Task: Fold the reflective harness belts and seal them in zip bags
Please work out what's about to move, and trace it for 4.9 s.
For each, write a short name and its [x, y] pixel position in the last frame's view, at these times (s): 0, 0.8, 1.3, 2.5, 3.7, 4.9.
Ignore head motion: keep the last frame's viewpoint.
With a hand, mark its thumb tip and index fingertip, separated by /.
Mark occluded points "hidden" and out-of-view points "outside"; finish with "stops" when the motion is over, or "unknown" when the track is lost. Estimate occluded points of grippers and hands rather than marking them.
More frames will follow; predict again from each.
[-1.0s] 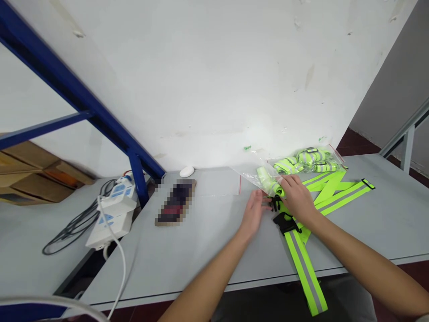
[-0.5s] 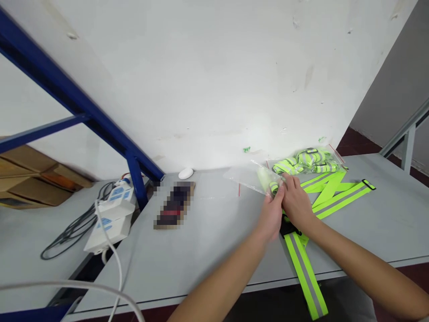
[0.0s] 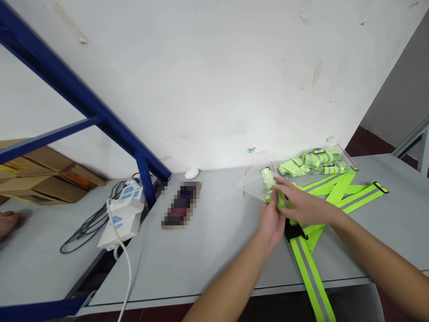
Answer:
clear zip bag: [259, 182] [256, 178] [262, 178] [267, 177] [265, 177] [269, 178]
left hand: [276, 189]/[278, 184] [267, 182]/[268, 176] [274, 184]/[284, 181] [281, 192]/[284, 200] [279, 195]/[280, 201] [266, 185]/[278, 191]
right hand: [283, 206]/[271, 191] [292, 208]/[274, 187] [292, 200]/[280, 184] [289, 199]/[284, 185] [285, 197]/[282, 182] [287, 201]/[273, 190]

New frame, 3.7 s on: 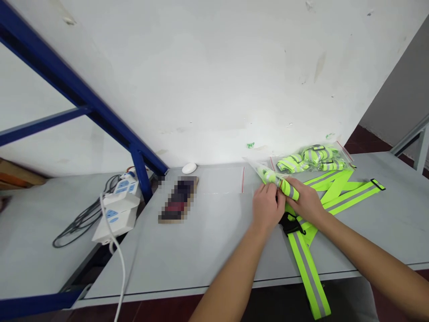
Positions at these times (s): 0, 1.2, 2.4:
folded neon reflective harness: [280, 184] [275, 186] [271, 183]
clear zip bag: [264, 173] [268, 174] [262, 163]
left hand: [278, 191]/[279, 197] [265, 180]/[277, 187] [273, 181]/[279, 178]
right hand: [284, 192]/[282, 178] [286, 196]/[272, 186] [281, 199]/[273, 189]

